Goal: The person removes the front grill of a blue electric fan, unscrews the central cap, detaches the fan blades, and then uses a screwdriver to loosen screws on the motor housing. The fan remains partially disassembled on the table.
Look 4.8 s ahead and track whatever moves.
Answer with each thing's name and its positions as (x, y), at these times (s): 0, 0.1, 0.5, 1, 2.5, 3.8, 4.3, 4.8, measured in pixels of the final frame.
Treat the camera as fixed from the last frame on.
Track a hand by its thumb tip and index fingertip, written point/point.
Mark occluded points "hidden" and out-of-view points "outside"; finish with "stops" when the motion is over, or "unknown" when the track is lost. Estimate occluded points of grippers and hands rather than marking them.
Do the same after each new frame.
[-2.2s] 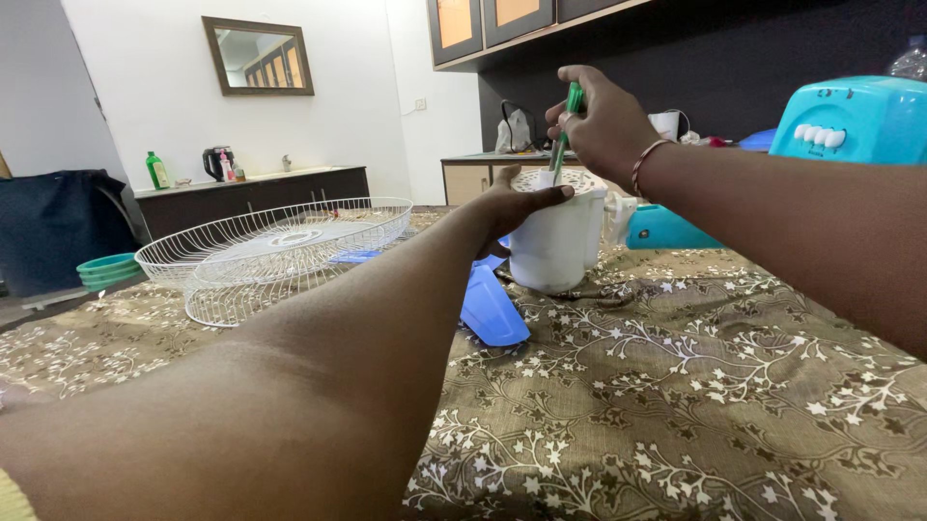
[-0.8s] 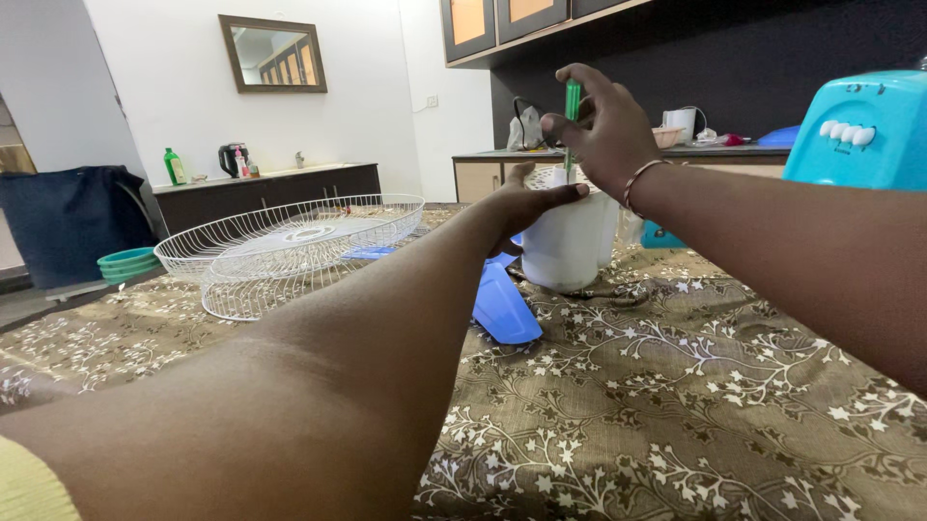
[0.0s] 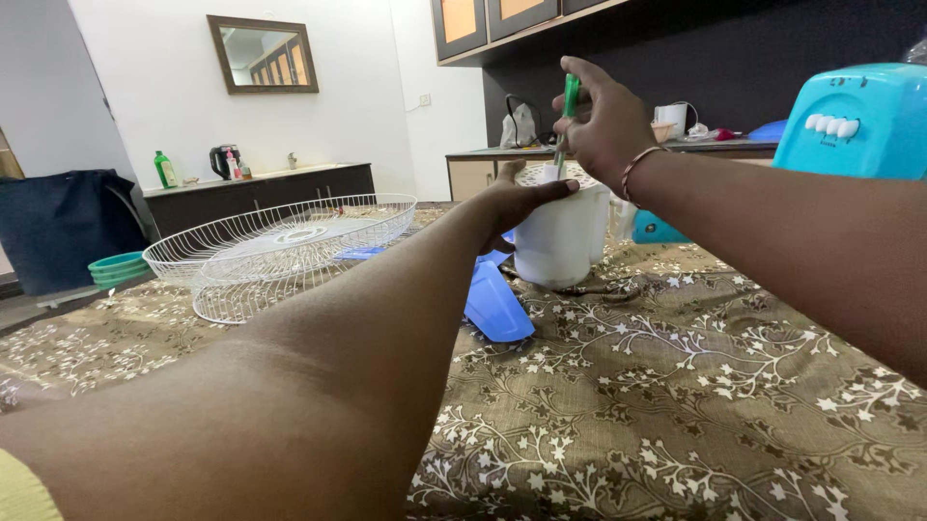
green-handled screwdriver: (566, 119) (563, 119) (570, 119) (577, 120) (599, 129) (566, 121) (572, 120) (573, 121)
right hand: (559, 125)/(561, 61) (561, 126)/(554, 63) (564, 112)/(561, 72) (572, 107)/(569, 73) (598, 115)/(618, 81) (555, 112)/(560, 79) (569, 111)/(566, 70) (566, 101)/(561, 73)

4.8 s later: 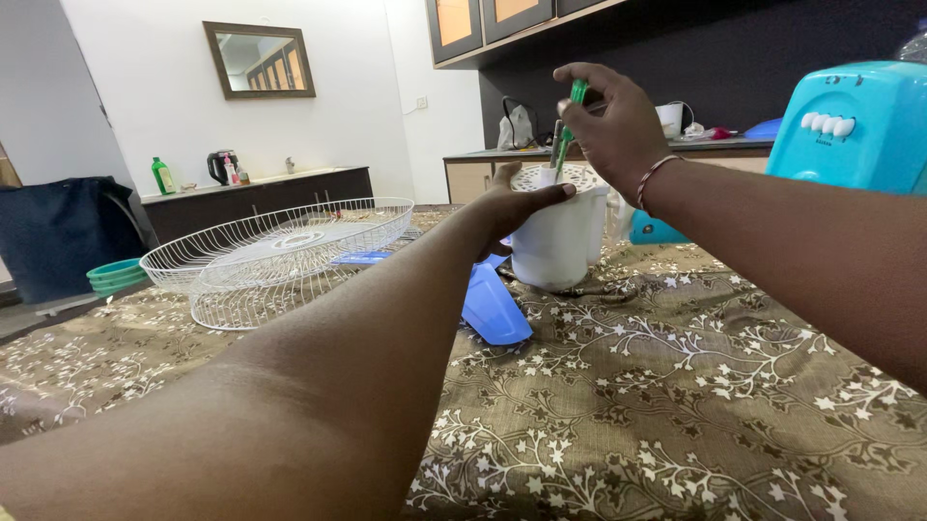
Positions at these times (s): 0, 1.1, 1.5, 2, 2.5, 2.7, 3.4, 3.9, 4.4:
green-handled screwdriver: (569, 124) (565, 128) (576, 126) (577, 126) (611, 150) (613, 152) (595, 182) (599, 186) hidden
left hand: (572, 191)/(513, 166) (579, 196)/(520, 163) (581, 198)/(520, 163) (579, 200)/(518, 164) (577, 201)/(519, 165) (576, 199)/(518, 165) (576, 198)/(515, 164) (580, 201)/(529, 157) (558, 196)/(537, 181)
right hand: (561, 105)/(557, 77) (551, 111)/(557, 84) (564, 112)/(567, 87) (571, 114)/(571, 90) (612, 129)/(623, 112) (610, 137)/(622, 122) (584, 191)/(577, 168) (587, 200)/(581, 176) (668, 100)/(653, 81)

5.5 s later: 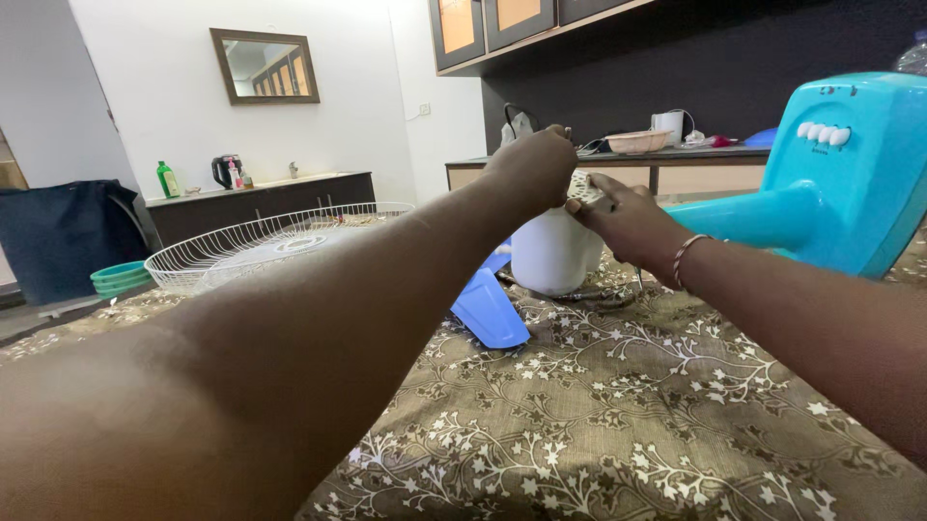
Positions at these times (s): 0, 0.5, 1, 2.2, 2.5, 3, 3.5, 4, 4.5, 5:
green-handled screwdriver: (637, 269) (639, 265) (640, 263) (651, 259) (653, 248) (643, 210) (616, 118) (600, 118) (583, 129) (578, 126)
blue fan body with white motor housing: (555, 240) (555, 238) (555, 239) (558, 236) (563, 239) (570, 240) (588, 241) (583, 242) (582, 242) (576, 242)
left hand: (554, 195)/(553, 178) (550, 193)/(552, 189) (552, 189)/(556, 189) (542, 181)/(546, 179) (544, 181)/(542, 174) (568, 182)/(540, 196) (597, 189)/(557, 190) (595, 189)/(551, 182) (596, 187)/(560, 176) (590, 188)/(585, 181)
right hand: (569, 206)/(591, 176) (563, 205)/(590, 178) (563, 205)/(591, 179) (569, 223)/(586, 178) (566, 217)/(577, 177) (619, 159)/(613, 181) (614, 97)/(625, 72) (585, 104)/(598, 72) (564, 116)/(582, 83) (557, 120)/(577, 88)

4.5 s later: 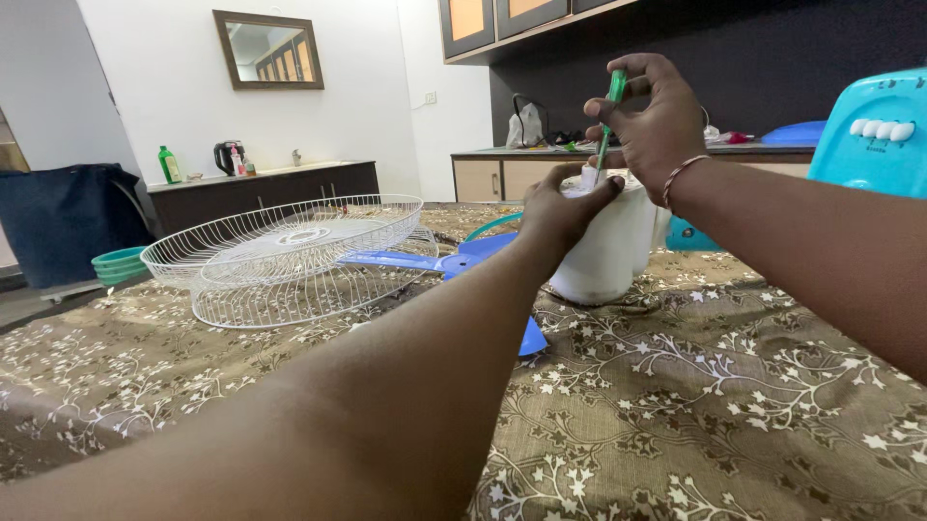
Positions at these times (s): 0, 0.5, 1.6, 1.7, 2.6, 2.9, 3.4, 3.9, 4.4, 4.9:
left hand: (619, 184)/(579, 172) (612, 185)/(605, 177) (612, 177)/(588, 173) (617, 181)/(591, 187) (622, 182)/(588, 187) (624, 184)/(583, 186) (621, 182)/(590, 187) (624, 182)/(573, 180) (617, 175)/(586, 177) (624, 185)/(586, 182)
right hand: (588, 107)/(609, 71) (580, 111)/(602, 77) (596, 109)/(611, 66) (594, 115)/(607, 71) (589, 110)/(598, 69) (581, 114)/(580, 69) (589, 111)/(590, 70) (579, 128)/(590, 74) (583, 121)/(594, 74) (584, 122)/(594, 71)

